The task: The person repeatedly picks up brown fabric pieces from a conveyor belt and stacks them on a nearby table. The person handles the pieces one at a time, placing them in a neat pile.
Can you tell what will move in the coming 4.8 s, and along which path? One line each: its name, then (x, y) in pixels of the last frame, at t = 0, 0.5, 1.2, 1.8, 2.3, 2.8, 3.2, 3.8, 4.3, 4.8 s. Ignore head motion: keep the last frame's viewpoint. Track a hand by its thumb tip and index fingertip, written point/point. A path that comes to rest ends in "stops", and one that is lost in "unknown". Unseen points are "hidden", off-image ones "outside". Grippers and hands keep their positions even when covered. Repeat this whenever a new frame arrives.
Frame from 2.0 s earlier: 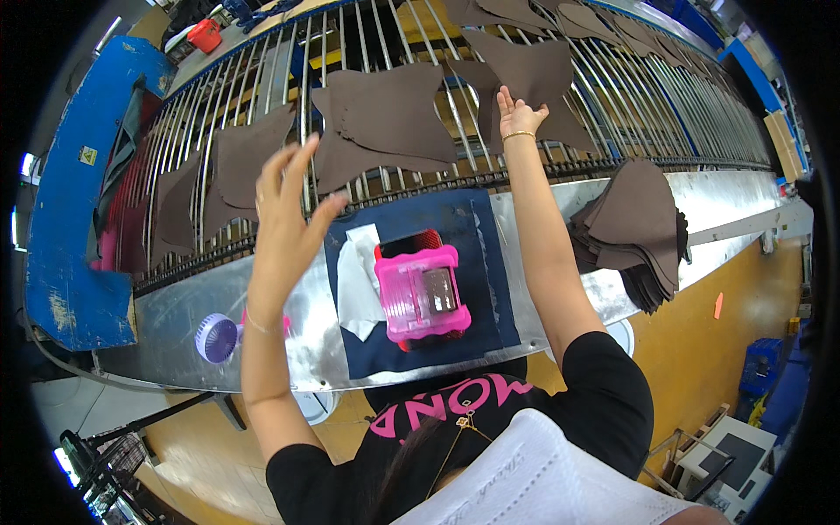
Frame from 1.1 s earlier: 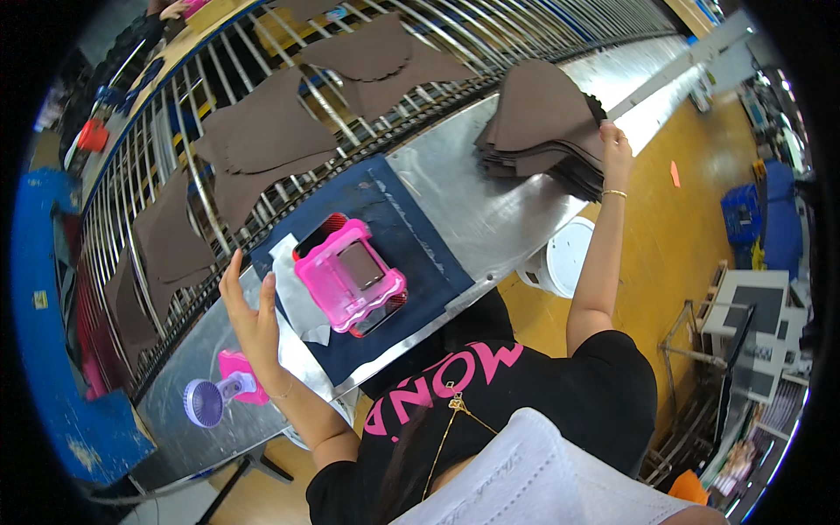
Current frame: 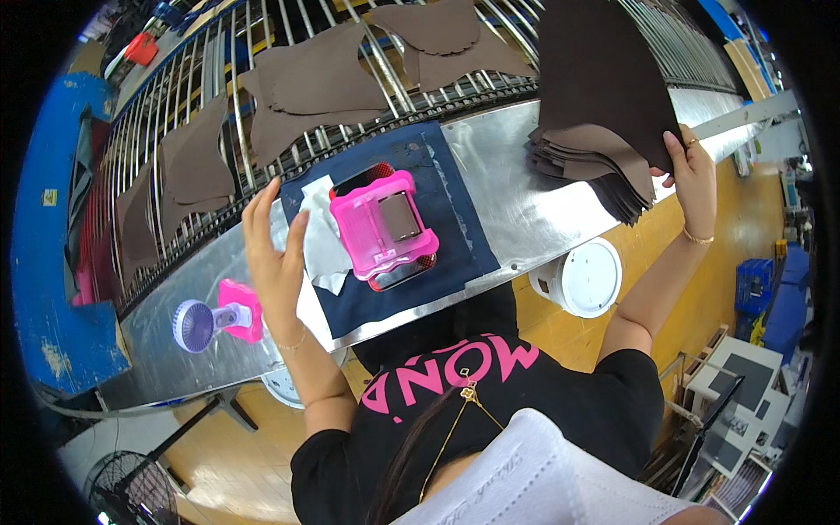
brown fabric piece: (601, 72) (297, 139) (385, 175) (578, 161) (431, 56) (414, 23) (428, 29) (430, 40) stops
brown fabric piece: (604, 143) (604, 143) (604, 143) (604, 143) (604, 143) (604, 143) (604, 143) (604, 143) (596, 118) (604, 93)
left hand: (304, 213)/(276, 183) (220, 247)/(220, 238) (292, 244)/(292, 241) (422, 167)/(420, 158) outside (314, 40)/outside (257, 175)/(228, 147) (260, 201)/(243, 180) (280, 201)/(281, 197) (287, 199)/(281, 188)
right hand: (665, 133)/(660, 124) (418, 174)/(425, 160) (481, 200)/(481, 196) (604, 190)/(616, 197) (481, 75)/(488, 56) (430, 61)/(430, 51) (447, 61)/(464, 65) (545, 87)/(536, 100) (625, 160)/(642, 166) (653, 138)/(656, 133)

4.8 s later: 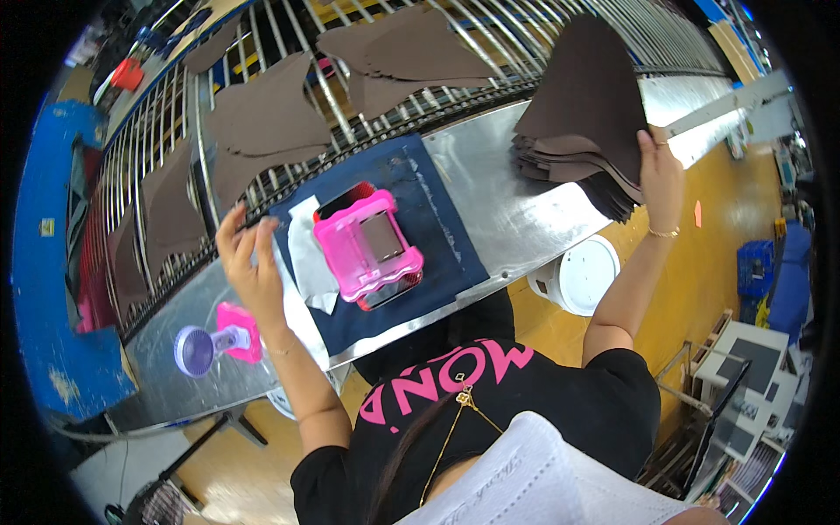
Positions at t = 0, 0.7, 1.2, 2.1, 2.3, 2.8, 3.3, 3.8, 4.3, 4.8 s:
brown fabric piece: (587, 92) (244, 174) (328, 181) (540, 23) (519, 5) (490, 34) stops
brown fabric piece: (572, 144) (572, 144) (572, 144) (572, 144) (572, 144) (572, 144) (582, 116) (598, 125) (356, 114) (243, 182)
left hand: (272, 224)/(266, 214) (184, 281)/(181, 281) (244, 272)/(245, 276) (322, 177)/(310, 157) (281, 215)/(272, 194) (267, 244)/(258, 227) (288, 246)/(282, 228) (277, 270)/(274, 257) (259, 234)/(265, 214) (181, 323)/(177, 315)
right hand: (640, 134)/(644, 128) (362, 214)/(365, 187) (431, 205)/(431, 199) (579, 82)/(575, 69) (535, 40)/(533, 32) (535, 40)/(548, 31) (614, 143)/(636, 144) (642, 160)/(651, 152) (509, 127)/(500, 114) (355, 239)/(368, 215)

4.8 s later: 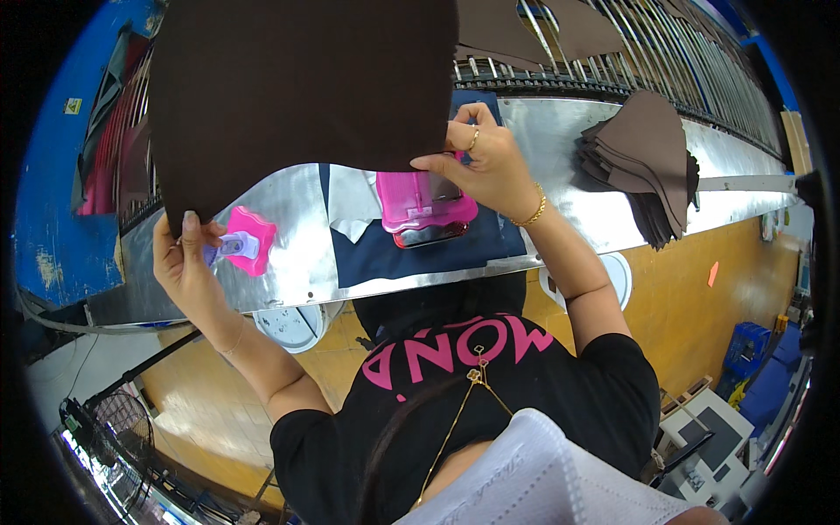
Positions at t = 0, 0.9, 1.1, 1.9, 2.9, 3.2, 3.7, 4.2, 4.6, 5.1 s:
brown fabric piece: (302, 85) (628, 148) (653, 86) (597, 33) (579, 39) stops
brown fabric piece: (647, 139) (647, 139) (647, 139) (647, 139) (662, 138) (671, 141) (709, 113) (383, 55) (334, 91) (511, 143)
left hand: (194, 212)/(190, 203) (463, 162)/(462, 153) (482, 137)/(486, 107) (312, 155)/(288, 126) (320, 165)/(312, 139) (308, 176)/(298, 153) (327, 158)/(319, 127) (280, 133)/(286, 134) (216, 197)/(216, 196) (368, 168)/(365, 159)
right hand: (417, 169)/(438, 151) (664, 201)/(665, 191) (704, 162)/(701, 148) (641, 63)/(643, 58) (668, 195)/(678, 201) (672, 191)/(685, 199) (707, 166)/(709, 162) (523, 101)/(528, 81) (436, 160)/(454, 152) (554, 181)/(555, 175)

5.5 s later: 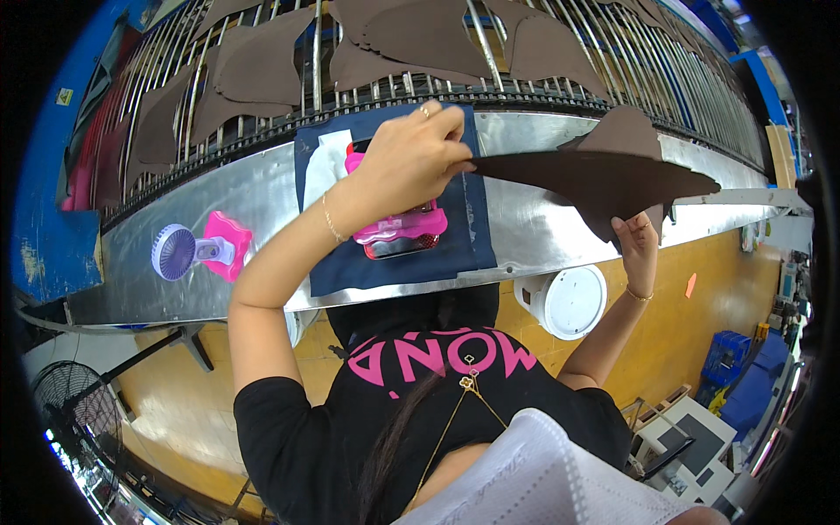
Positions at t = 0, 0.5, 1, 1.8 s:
brown fabric piece: (604, 179) (547, 54) outside (536, 16)
left hand: (466, 167)/(460, 155) outside (321, 70)/(304, 20) (310, 143)/(292, 114)
right hand: (613, 217)/(622, 230) (604, 116)/(607, 114) (569, 40)/(575, 39) (669, 148)/(663, 153)

